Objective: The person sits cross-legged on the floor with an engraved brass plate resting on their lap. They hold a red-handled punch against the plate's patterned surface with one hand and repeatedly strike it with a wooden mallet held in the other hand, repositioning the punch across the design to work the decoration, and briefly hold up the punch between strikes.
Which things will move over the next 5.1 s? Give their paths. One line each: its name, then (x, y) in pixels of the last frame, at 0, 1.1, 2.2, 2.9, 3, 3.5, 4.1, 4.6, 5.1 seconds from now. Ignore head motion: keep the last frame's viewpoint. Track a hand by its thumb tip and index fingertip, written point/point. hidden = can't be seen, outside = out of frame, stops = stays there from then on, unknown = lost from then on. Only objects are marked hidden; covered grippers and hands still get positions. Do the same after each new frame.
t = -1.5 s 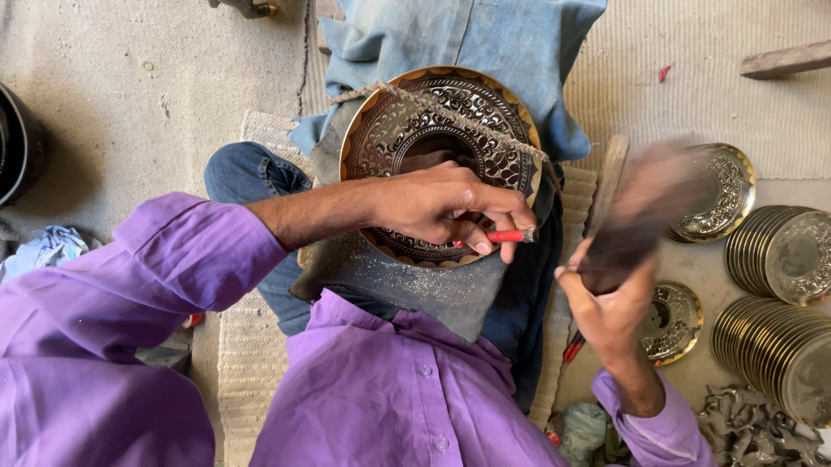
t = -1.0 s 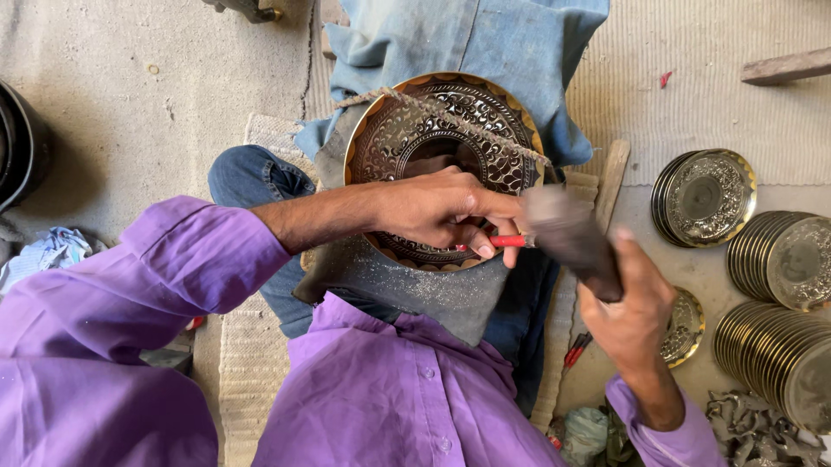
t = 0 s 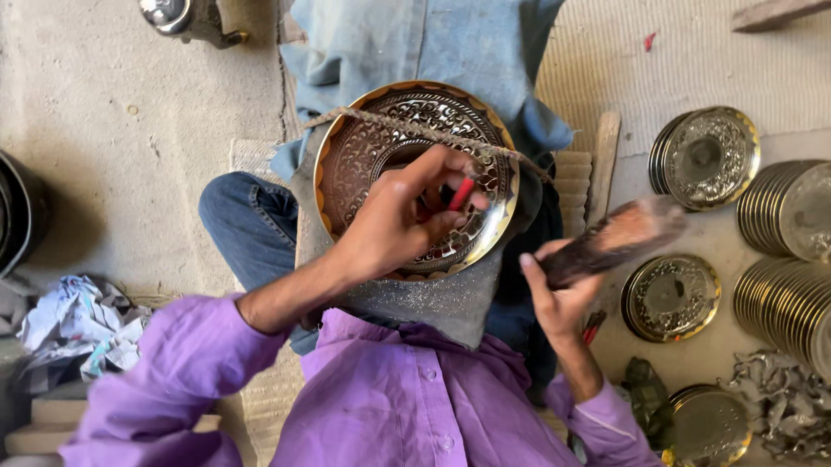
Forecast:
red-handled metal punch: (461, 195) (467, 213) (471, 216) (475, 217) (476, 216) (441, 186) (447, 211) stops
dark wooden mallet: (604, 246) (529, 181) (593, 151) (530, 199) (579, 165) (541, 175) (514, 175) (494, 184) (534, 139)
left hand: (460, 217)/(471, 176) (456, 234)/(474, 195) (465, 239)/(481, 201) (465, 238)/(486, 198) (466, 235)/(486, 196) (449, 213)/(448, 172) (443, 224)/(450, 192) stops
right hand: (525, 252)/(556, 240) (555, 240)/(601, 162) (568, 235)/(578, 160) (578, 232)/(590, 156) (580, 232)/(582, 159) (571, 232)/(573, 154) (567, 213)/(583, 132) (573, 221)/(520, 152) (580, 221)/(523, 162)

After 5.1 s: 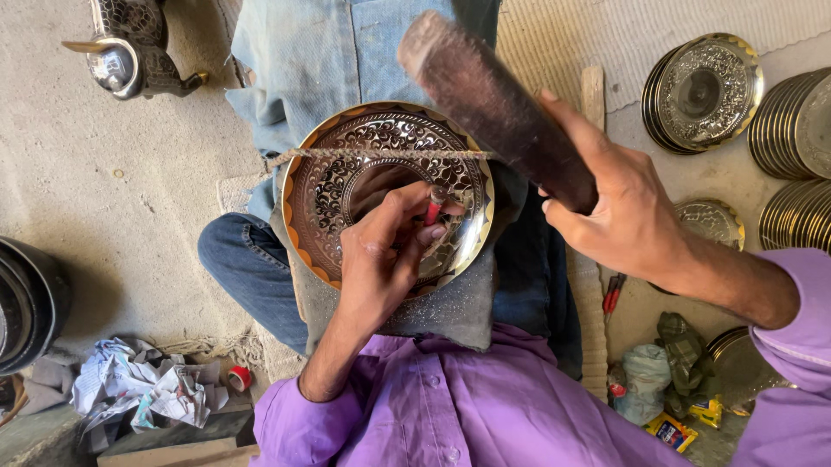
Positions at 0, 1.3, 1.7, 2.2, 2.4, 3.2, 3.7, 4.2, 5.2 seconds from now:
red-handled metal punch: (434, 210) (434, 200) (421, 211) (403, 225) (396, 230) (404, 227) stops
dark wooden mallet: (509, 119) (598, 72) (600, 150) (635, 212) (613, 191) (461, 160) (404, 137) (484, 182) (438, 158)
left hand: (437, 228)/(433, 196) (437, 219)/(431, 184) (519, 422)/(534, 412) (483, 363)/(498, 367) (421, 235)/(382, 214) (420, 236)/(392, 208) (422, 237)/(395, 213) (422, 237)/(395, 217) (419, 243)/(400, 234)
right hand: (575, 192)/(501, 147) (566, 180)/(550, 85) (547, 195)/(594, 146) (529, 217)/(602, 177) (522, 225)/(571, 182) (524, 217)/(503, 124) (525, 189)/(447, 114) (564, 203)/(455, 117) (550, 190)/(444, 121)

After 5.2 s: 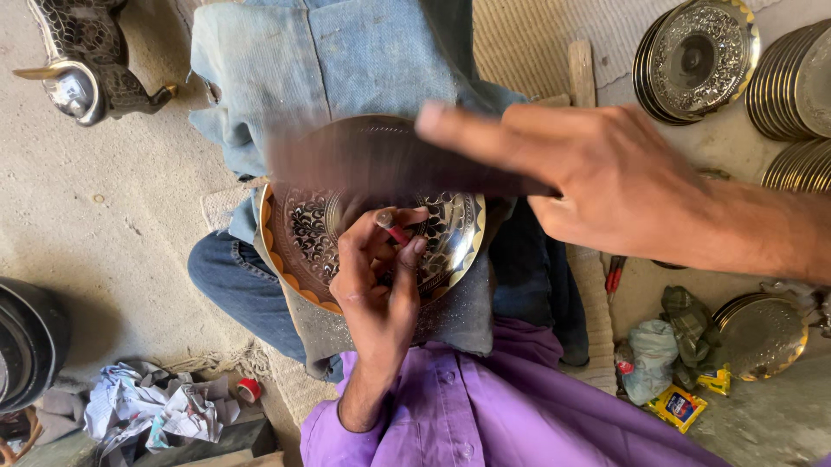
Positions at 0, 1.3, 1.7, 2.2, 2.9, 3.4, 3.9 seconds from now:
red-handled metal punch: (397, 233) (404, 234) (407, 233) (411, 236) (405, 230) (425, 234) (430, 237)
dark wooden mallet: (422, 162) (457, 124) (463, 128) (494, 183) (461, 150) (479, 153) (497, 197)
left hand: (413, 245)/(392, 238) (420, 245)/(395, 214) (423, 245)/(399, 212) (424, 245)/(404, 218) (422, 243)/(401, 210) (432, 251)/(421, 212) (438, 253)/(430, 210)
right hand: (543, 183)/(424, 125) (578, 192)/(464, 154) (566, 199)/(465, 130) (565, 197)/(473, 121) (555, 190)/(484, 100) (559, 172)/(502, 102) (555, 216)/(508, 132)

